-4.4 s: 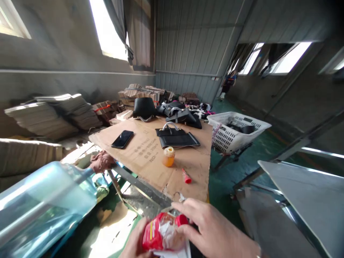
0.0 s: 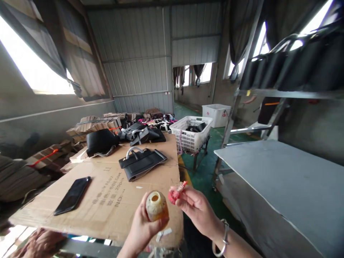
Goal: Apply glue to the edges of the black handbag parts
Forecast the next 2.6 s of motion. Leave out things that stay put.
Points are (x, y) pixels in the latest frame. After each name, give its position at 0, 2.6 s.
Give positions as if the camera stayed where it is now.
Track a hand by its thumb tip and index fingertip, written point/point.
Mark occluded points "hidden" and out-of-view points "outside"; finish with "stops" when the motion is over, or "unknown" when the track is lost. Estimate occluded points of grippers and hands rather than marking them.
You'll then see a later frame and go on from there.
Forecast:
squeeze bottle of amber glue: (157, 208) outside
red nozzle cap: (176, 193) (245, 250)
left hand: (166, 215)/(157, 197) outside/(242, 255)
right hand: (177, 201)/(174, 200) outside/(241, 228)

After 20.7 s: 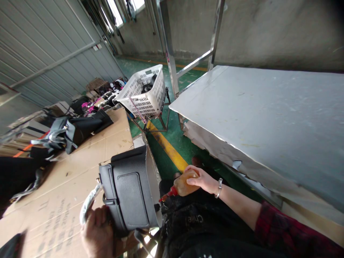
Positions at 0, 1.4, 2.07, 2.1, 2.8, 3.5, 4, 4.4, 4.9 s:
squeeze bottle of amber glue: (187, 183) (184, 169) (189, 187) (189, 187) (190, 189) (193, 193) (195, 197) (195, 198) (197, 199)
red nozzle cap: (171, 192) (168, 172) (173, 194) (173, 195) (172, 195) (175, 199) (176, 204) stops
left hand: (98, 207)/(96, 207) (98, 208)/(96, 203) (99, 208)/(97, 202) stops
right hand: (186, 182)/(185, 175) (183, 168)/(185, 163) (189, 186)/(188, 180) (189, 186)/(188, 181) (190, 187)/(190, 181) (192, 191)/(192, 185) (194, 197)/(193, 187) (195, 200)/(195, 188) (196, 201)/(196, 189)

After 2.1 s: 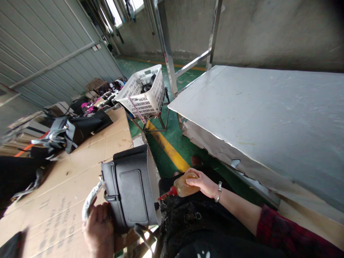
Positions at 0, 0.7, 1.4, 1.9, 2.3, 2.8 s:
squeeze bottle of amber glue: (187, 185) (188, 186) (191, 190) (192, 194) (192, 195) (195, 196)
red nozzle cap: (171, 192) (171, 192) (173, 196) (174, 201) stops
right hand: (187, 184)/(186, 179) (188, 185)/(188, 179) (190, 188)/(190, 182) (192, 194)/(191, 184) (192, 197)/(192, 185) (194, 198)/(194, 187)

